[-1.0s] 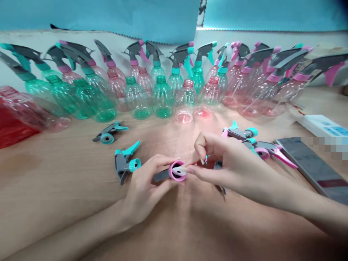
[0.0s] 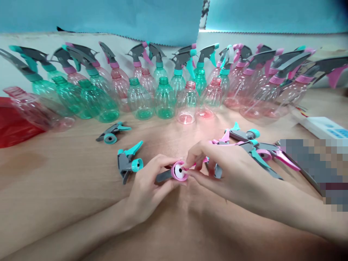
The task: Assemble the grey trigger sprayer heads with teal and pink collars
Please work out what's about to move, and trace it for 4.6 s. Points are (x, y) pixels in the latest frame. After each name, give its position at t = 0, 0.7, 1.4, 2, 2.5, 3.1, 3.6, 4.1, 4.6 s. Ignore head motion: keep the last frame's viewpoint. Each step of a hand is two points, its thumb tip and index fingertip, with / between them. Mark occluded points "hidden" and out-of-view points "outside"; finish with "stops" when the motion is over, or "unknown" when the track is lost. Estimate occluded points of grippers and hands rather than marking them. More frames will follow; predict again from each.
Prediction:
grey sprayer head with pink collar: (173, 173) (174, 177) (174, 176) (172, 175) (173, 165) (241, 146) (254, 160) stops
left hand: (183, 178)/(181, 165) (185, 182)/(186, 175) (185, 183)/(187, 173) (185, 182)/(185, 169) (184, 172)/(185, 156) (260, 154)/(262, 142) (280, 188)/(274, 171) unknown
right hand: (194, 170)/(192, 170) (192, 178)/(184, 174) (192, 174)/(188, 173) (193, 172)/(194, 179) (228, 152)/(236, 132) unknown

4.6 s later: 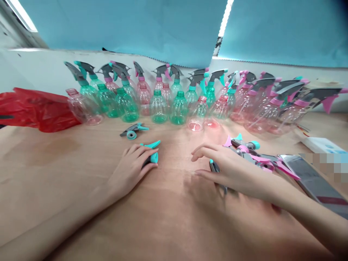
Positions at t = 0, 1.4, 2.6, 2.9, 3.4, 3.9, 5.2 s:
grey sprayer head with teal collar: (150, 157) (187, 162) (189, 165) (189, 168) (187, 161) (188, 164) (188, 166)
small white gasket: hidden hidden (195, 165) (212, 143) (199, 153) (191, 164) (191, 165)
left hand: (158, 164)/(159, 153) (191, 169)/(194, 160) (191, 170)/(195, 162) (194, 175)/(194, 162) (192, 169)/(192, 156) (196, 173)/(194, 158) (194, 173)/(192, 162)
right hand: (198, 172)/(194, 164) (201, 173)/(209, 171) (201, 174)/(198, 181) (217, 153)/(225, 159) (207, 155)/(224, 150) (203, 159)/(214, 158) (201, 173)/(195, 157)

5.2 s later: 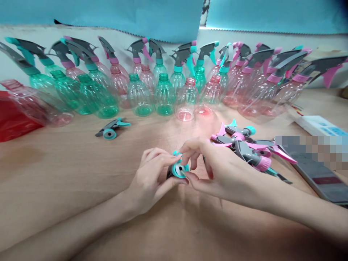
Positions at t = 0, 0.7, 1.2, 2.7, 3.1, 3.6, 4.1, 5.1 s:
grey sprayer head with teal collar: (176, 169) (178, 170) (178, 169) (227, 132) stops
grey sprayer head with muted teal collar: (110, 130) (110, 130) (110, 130) (110, 130) (105, 134) (132, 170) (189, 171) (189, 165)
left hand: (184, 178)/(181, 164) (186, 179)/(183, 165) (185, 176)/(184, 162) (182, 130)/(180, 127) (117, 138)/(116, 126) (135, 175)/(143, 168) (187, 178)/(196, 168) (187, 173)/(196, 168)
right hand: (192, 176)/(183, 158) (194, 173)/(185, 157) (189, 173)/(181, 156) (238, 126)/(232, 117) (220, 140)/(215, 140) (220, 151)/(218, 144) (206, 169)/(206, 175) (199, 179)/(205, 172)

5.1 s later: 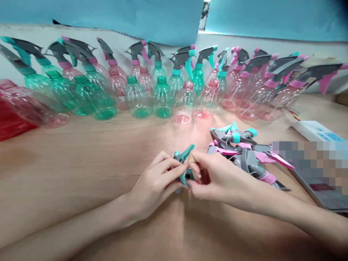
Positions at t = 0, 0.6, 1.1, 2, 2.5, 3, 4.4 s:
small white gasket: (188, 176) (186, 174) hidden hidden hidden (189, 169) (185, 173)
left hand: (184, 179)/(192, 173) (181, 176)/(189, 175) (181, 176)/(186, 177) (183, 178)/(188, 172) (183, 179)/(188, 173) (184, 177)/(186, 172) (183, 178)/(188, 168)
right hand: (196, 185)/(202, 178) (196, 182)/(201, 180) (199, 181)/(200, 179) (195, 181)/(200, 176) (202, 178)/(197, 180) (204, 179)/(199, 189) (200, 170)/(199, 171)

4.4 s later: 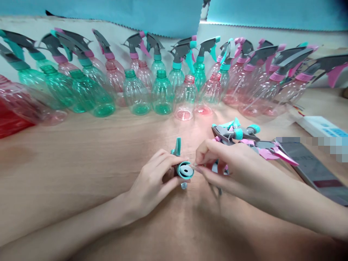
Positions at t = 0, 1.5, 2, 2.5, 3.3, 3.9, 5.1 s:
grey sprayer head with muted teal collar: (183, 168) (183, 167) (183, 169) (182, 168) (184, 171) (186, 165) (276, 147)
left hand: (184, 176)/(189, 166) (185, 174)/(189, 165) (186, 174)/(189, 165) (186, 175)/(189, 166) (188, 178)/(189, 171) (179, 172)/(186, 154) (191, 173)/(195, 167)
right hand: (201, 168)/(200, 169) (199, 171)/(191, 162) (199, 172)/(192, 163) (199, 170)/(190, 155) (197, 174)/(190, 168) (197, 181)/(192, 165) (257, 150)/(266, 147)

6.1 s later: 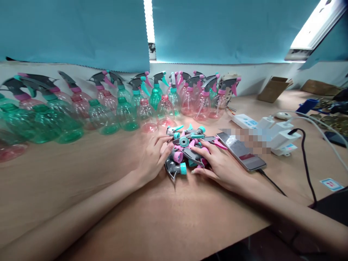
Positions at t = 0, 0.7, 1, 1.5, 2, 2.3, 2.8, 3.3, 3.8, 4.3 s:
grey sprayer head with teal collar: (175, 168) (175, 168) (175, 168) (167, 165) (162, 167) (162, 167) (162, 167) (162, 167) (173, 166) (168, 172)
left hand: (171, 146)/(173, 140) (156, 163)/(160, 158) (158, 167)/(160, 155) (174, 173)/(174, 151) (160, 173)/(165, 162) (163, 181)/(164, 161) (163, 176)/(170, 164) (168, 186)/(168, 178) (184, 187)/(185, 169) (181, 191)/(176, 170)
right hand: (195, 170)/(191, 147) (181, 159)/(180, 143) (177, 162)/(178, 143) (176, 151)/(177, 129) (157, 145)/(158, 141) (155, 150)/(165, 147) (163, 153)/(166, 148) (169, 160)/(168, 158) (174, 151)/(172, 154) (177, 148)/(172, 149)

